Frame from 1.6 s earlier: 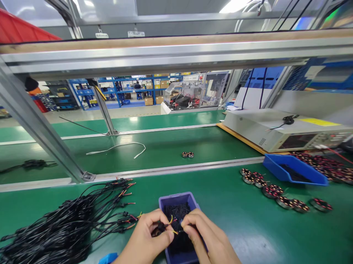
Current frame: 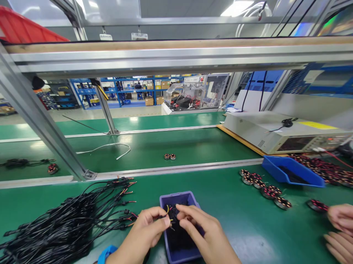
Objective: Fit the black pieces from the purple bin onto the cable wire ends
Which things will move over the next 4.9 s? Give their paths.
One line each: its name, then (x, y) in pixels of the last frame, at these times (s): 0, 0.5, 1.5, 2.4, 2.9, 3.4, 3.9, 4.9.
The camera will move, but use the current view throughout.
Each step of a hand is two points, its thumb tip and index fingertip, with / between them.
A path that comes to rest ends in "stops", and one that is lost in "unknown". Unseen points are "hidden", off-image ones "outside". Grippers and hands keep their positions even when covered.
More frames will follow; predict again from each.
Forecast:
black cable with colored wire ends: (165, 221) (166, 219) (164, 220) (164, 222) (163, 233) (167, 230) stops
left hand: (173, 213)/(167, 224) (175, 213)/(168, 224) (174, 217)/(170, 225) (173, 225)/(166, 223) (169, 208)/(168, 218) (177, 216)/(168, 223) stops
right hand: (181, 218)/(172, 211) (182, 216)/(178, 225) (182, 223)/(174, 224) (176, 229)/(173, 231) (174, 222)/(174, 226) (179, 217)/(174, 226) (185, 216)/(180, 223) (182, 220)/(178, 227)

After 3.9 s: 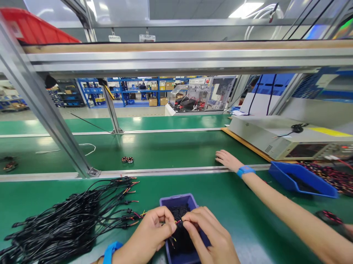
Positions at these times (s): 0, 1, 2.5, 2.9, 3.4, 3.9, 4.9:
black cable with colored wire ends: (171, 230) (172, 232) (172, 242) (171, 241) (172, 243) (168, 237) (167, 234)
left hand: (181, 220)/(172, 225) (178, 219)/(171, 226) (181, 227)/(173, 235) (180, 225)/(174, 235) (181, 229)/(174, 236) (178, 222)/(170, 231) (178, 221)/(169, 228)
right hand: (189, 219)/(183, 225) (185, 222)/(181, 230) (189, 218)/(186, 221) (188, 218)/(186, 222) (186, 220)/(184, 222) (183, 217)/(178, 217) (179, 219)/(174, 221)

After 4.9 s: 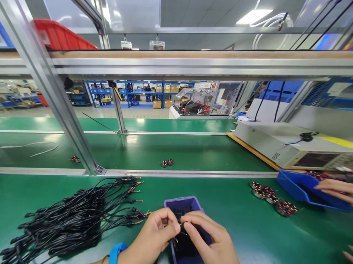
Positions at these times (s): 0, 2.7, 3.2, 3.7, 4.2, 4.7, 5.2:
black cable with colored wire ends: (175, 232) (143, 152) stops
black cable with colored wire ends: hidden hidden (84, 172) (144, 226) (175, 219) (167, 222) (168, 224)
left hand: (184, 221)/(175, 228) (118, 177)/(117, 172) (89, 154)/(91, 160) (150, 227)/(152, 219) (191, 223)/(184, 227) (187, 220)/(179, 227) (187, 220)/(179, 227)

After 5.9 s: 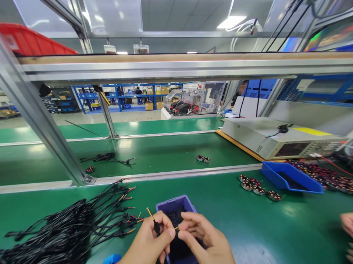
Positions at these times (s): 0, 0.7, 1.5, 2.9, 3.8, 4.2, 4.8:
black cable with colored wire ends: (157, 229) (156, 233) (155, 234) (165, 235) (176, 233) stops
left hand: (176, 223)/(171, 233) (178, 226)/(171, 236) (177, 228)/(170, 238) (170, 212)/(180, 220) (183, 222)/(176, 231) (183, 223)/(176, 231) (180, 229)/(177, 236)
right hand: (181, 227)/(181, 215) (185, 224)/(184, 212) (183, 224)/(182, 219) (172, 230)/(175, 240) (186, 216)/(183, 222) (188, 217)/(185, 228) (189, 219)/(185, 227)

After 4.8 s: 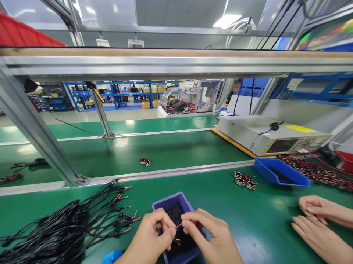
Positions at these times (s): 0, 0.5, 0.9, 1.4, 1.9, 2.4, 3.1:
right hand: (184, 216)/(181, 225) (178, 223)/(177, 229) (184, 214)/(179, 213) (182, 214)/(180, 216) (178, 221)/(172, 221) (181, 217)/(174, 217) (180, 226)/(173, 230)

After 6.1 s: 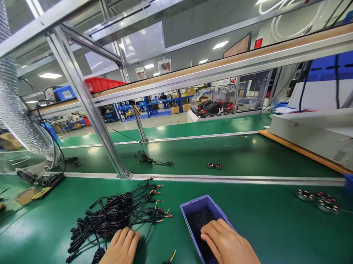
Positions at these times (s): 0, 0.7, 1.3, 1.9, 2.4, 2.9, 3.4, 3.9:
black cable with colored wire ends: (168, 261) (171, 259) (190, 222) (188, 220) (189, 221) (188, 220) (187, 220) (188, 223)
left hand: (130, 252)/(141, 235) (166, 261)/(168, 256) (205, 223)/(201, 228) (204, 227)/(198, 232) (205, 228)/(198, 232) (206, 230)/(198, 233) (204, 226)/(195, 230) (203, 229)/(197, 235)
right hand: (207, 227)/(203, 238) (206, 225)/(204, 235) (210, 218)/(204, 224) (210, 224)/(206, 225) (211, 226)/(205, 227) (210, 225)/(205, 229) (207, 227)/(204, 231) (205, 229)/(201, 232)

